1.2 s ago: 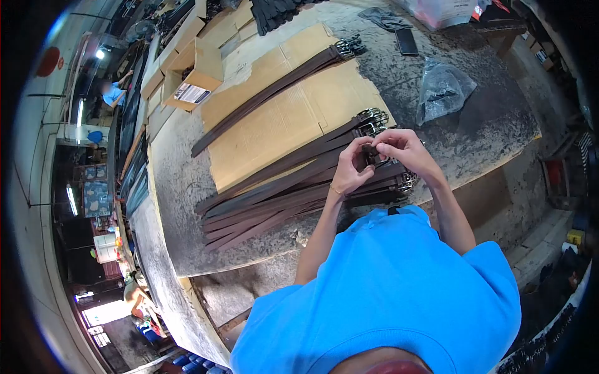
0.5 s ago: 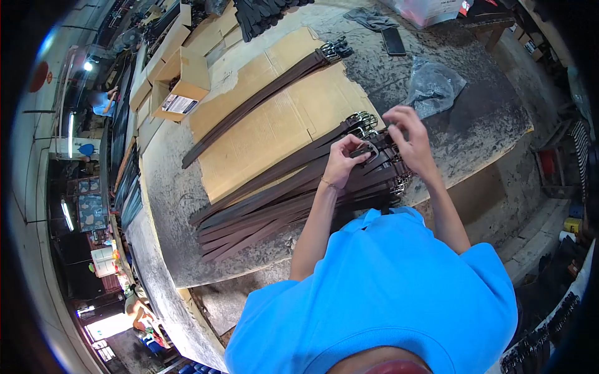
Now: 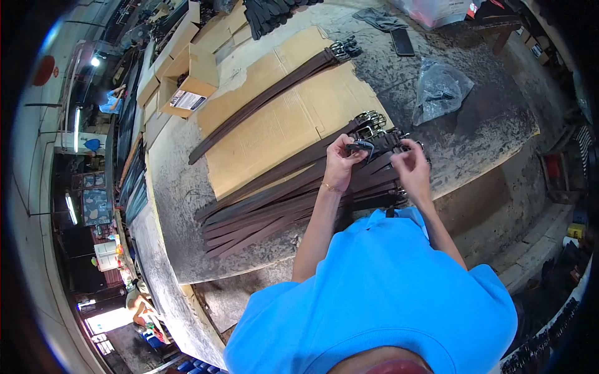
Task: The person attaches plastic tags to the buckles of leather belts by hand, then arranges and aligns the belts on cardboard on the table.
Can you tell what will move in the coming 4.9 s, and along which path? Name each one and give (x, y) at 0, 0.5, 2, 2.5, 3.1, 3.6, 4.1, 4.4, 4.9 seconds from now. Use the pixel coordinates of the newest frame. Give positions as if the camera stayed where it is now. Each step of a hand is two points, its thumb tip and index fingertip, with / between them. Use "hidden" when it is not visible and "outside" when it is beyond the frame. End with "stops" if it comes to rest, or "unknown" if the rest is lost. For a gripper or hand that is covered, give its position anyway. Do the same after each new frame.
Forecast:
brown leather belt with metal buckle: (288, 192) (281, 206) (269, 217) (248, 231) (226, 234) (215, 232) (223, 231) (225, 218) (264, 129)
black plastic hang tag: (361, 146) (371, 162) (391, 135) (382, 142) (346, 161) (302, 156) (303, 135) (307, 125) (394, 26)
left hand: (367, 153)/(351, 149) (373, 167)/(363, 167) (378, 159)/(378, 151) (365, 169)/(362, 154) (336, 186)/(334, 182) (304, 178)/(305, 177) (302, 169)/(309, 171) (312, 154)/(311, 154) (227, 202)/(226, 194)
right hand: (393, 158)/(406, 137) (357, 172)/(365, 130) (381, 142)/(381, 137) (370, 148)/(370, 142) (333, 172)/(335, 165) (303, 165)/(305, 169) (298, 151)/(301, 147) (311, 151)/(312, 143) (392, 31)/(393, 30)

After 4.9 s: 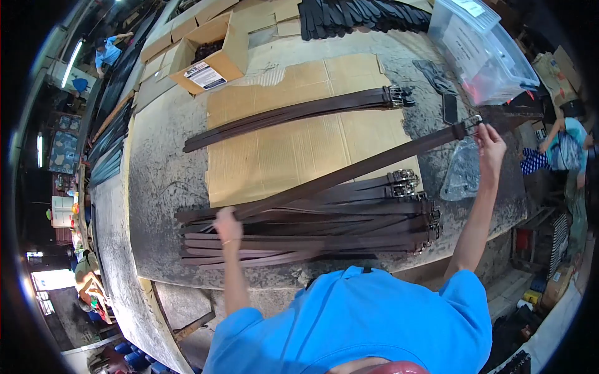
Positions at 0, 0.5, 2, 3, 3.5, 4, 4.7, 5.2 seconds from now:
brown leather belt with metal buckle: (342, 175) (284, 103) (287, 114) (291, 109) (302, 104) stops
black plastic hang tag: (483, 122) (415, 80) hidden hidden hidden hidden hidden hidden
left hand: (233, 219)/(233, 210) (180, 129)/(180, 120) (286, 134)/(279, 116) (258, 133)/(253, 107) (372, 219)/(374, 202) (380, 245)/(380, 233) (425, 214)/(432, 198) (424, 224)/(431, 215)
right hand: (480, 126)/(479, 123) (405, 82)/(406, 83) (335, 123)/(329, 107) (342, 117)/(342, 105) (442, 185)/(439, 179) (450, 175)/(452, 174) (450, 178)/(456, 178) (450, 182)/(453, 184)

